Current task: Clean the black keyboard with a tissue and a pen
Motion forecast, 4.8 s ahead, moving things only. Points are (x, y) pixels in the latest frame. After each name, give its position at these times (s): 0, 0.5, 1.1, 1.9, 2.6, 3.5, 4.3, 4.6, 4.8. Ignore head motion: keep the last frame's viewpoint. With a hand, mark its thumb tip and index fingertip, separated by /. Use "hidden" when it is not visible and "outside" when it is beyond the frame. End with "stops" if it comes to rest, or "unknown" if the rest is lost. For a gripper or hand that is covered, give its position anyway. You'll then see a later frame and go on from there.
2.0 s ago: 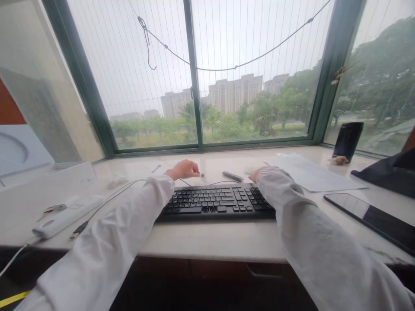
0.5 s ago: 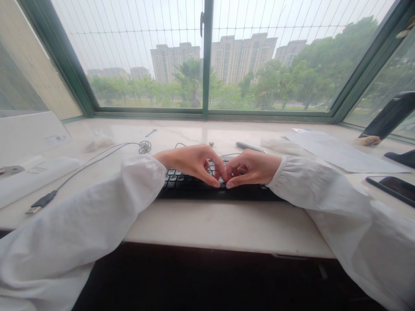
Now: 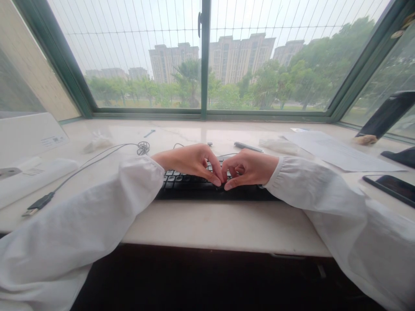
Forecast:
black keycap: (210, 143) (210, 143) (210, 143) (210, 143) (210, 143) (210, 143) (221, 141) (220, 147) (223, 151)
left hand: (219, 186)/(223, 184) (221, 185)/(220, 182) (219, 185)/(217, 181) (221, 185)/(215, 179) (218, 190)/(212, 177) (204, 144)/(201, 145) (222, 142)/(219, 141) (224, 152)/(222, 149) (228, 156)/(223, 149)
right hand: (225, 189)/(225, 182) (224, 189)/(223, 182) (223, 188)/(224, 182) (222, 187)/(227, 183) (221, 189)/(230, 184) (246, 144)/(249, 146) (241, 148)/(242, 150) (231, 154)/(234, 156) (227, 156)/(228, 160)

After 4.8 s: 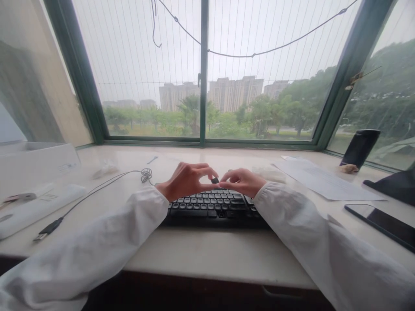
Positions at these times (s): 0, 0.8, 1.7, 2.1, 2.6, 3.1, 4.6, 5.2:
black keycap: (215, 181) (220, 192) (224, 204) (223, 215) (222, 214) (222, 214) (220, 208) (221, 209)
left hand: (219, 186)/(215, 179) (220, 201)/(223, 190) (224, 209)/(221, 205) (221, 218)/(219, 214) (221, 215)/(218, 212) (222, 215)/(216, 212) (223, 212)/(217, 203) (221, 212)/(213, 203)
right hand: (218, 185)/(221, 188) (221, 194)/(227, 199) (224, 206)/(225, 203) (223, 215)/(226, 213) (224, 216)/(226, 212) (224, 217)/(222, 208) (220, 213)/(225, 209) (219, 214)/(227, 210)

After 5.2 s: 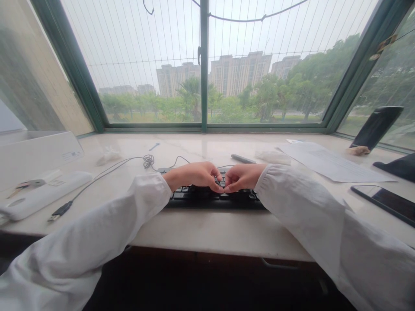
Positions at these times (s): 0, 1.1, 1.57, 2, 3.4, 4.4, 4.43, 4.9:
white tissue: (272, 156) (272, 156) (272, 156) (272, 156) (272, 156) (261, 152) (261, 152) (172, 160)
left hand: (224, 194)/(216, 186) (222, 196)/(219, 193) (224, 197)/(218, 194) (225, 197)/(215, 198) (170, 148)/(163, 151) (155, 142)/(151, 142) stops
right hand: (222, 195)/(230, 192) (225, 192)/(228, 191) (225, 194)/(226, 190) (226, 195)/(227, 191) (274, 150)/(280, 153) (268, 142)/(262, 147) (266, 141)/(261, 147) (184, 158)/(182, 153)

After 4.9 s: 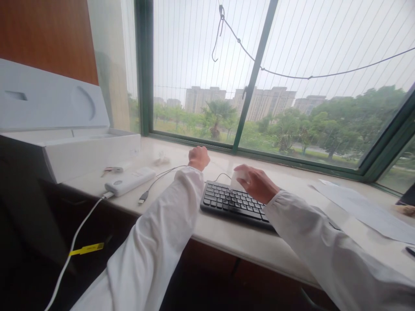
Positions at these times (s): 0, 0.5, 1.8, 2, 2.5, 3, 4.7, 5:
white tissue: (239, 178) (212, 179) (325, 207) (308, 203) (218, 184) (254, 195) (228, 201) (284, 215)
right hand: (239, 177)/(235, 172) (214, 184)/(206, 181) (339, 224)/(318, 211) (322, 223)/(302, 209) (217, 205)/(209, 201) (265, 215)/(245, 205) (232, 211)/(221, 213) (300, 233)/(272, 218)

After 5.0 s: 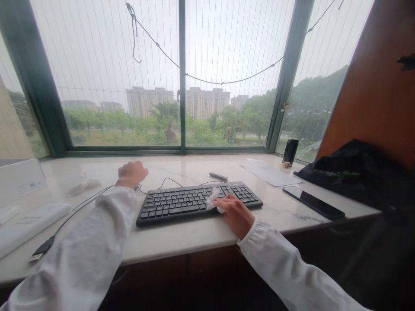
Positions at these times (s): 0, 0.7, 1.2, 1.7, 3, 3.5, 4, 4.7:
white tissue: (213, 200) (268, 195) (250, 192) (269, 176) hidden hidden hidden hidden
black USB keyboard cable: (88, 201) (88, 201) (88, 201) (88, 201) (136, 183) (137, 184) (131, 183) (147, 171)
left hand: (146, 169)/(141, 170) (148, 169)/(142, 170) (148, 169)/(142, 169) (149, 170)/(143, 169) (137, 177)/(121, 182) (141, 182)/(125, 182) (118, 190)/(115, 188) (140, 176)/(140, 177)
right hand: (228, 208)/(209, 205) (276, 197)/(260, 192) (251, 197)/(246, 194) (266, 175)/(265, 176) (229, 169)/(230, 169) (223, 178)/(223, 174) (226, 176)/(224, 173) (230, 176)/(230, 173)

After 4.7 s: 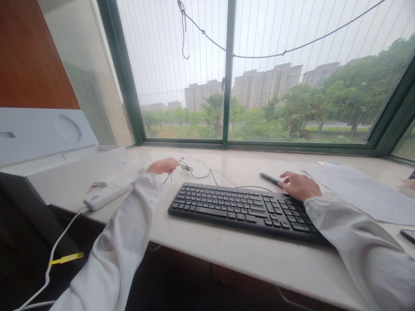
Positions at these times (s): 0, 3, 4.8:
black USB keyboard cable: (182, 164) (183, 173) (182, 168)
gray pen: (272, 180) (290, 183) (286, 173)
left hand: (179, 167)/(179, 168) (179, 184)/(171, 197) (176, 169)/(171, 167)
right hand: (280, 182)/(280, 179) (288, 187)/(293, 188) (296, 179)/(295, 180)

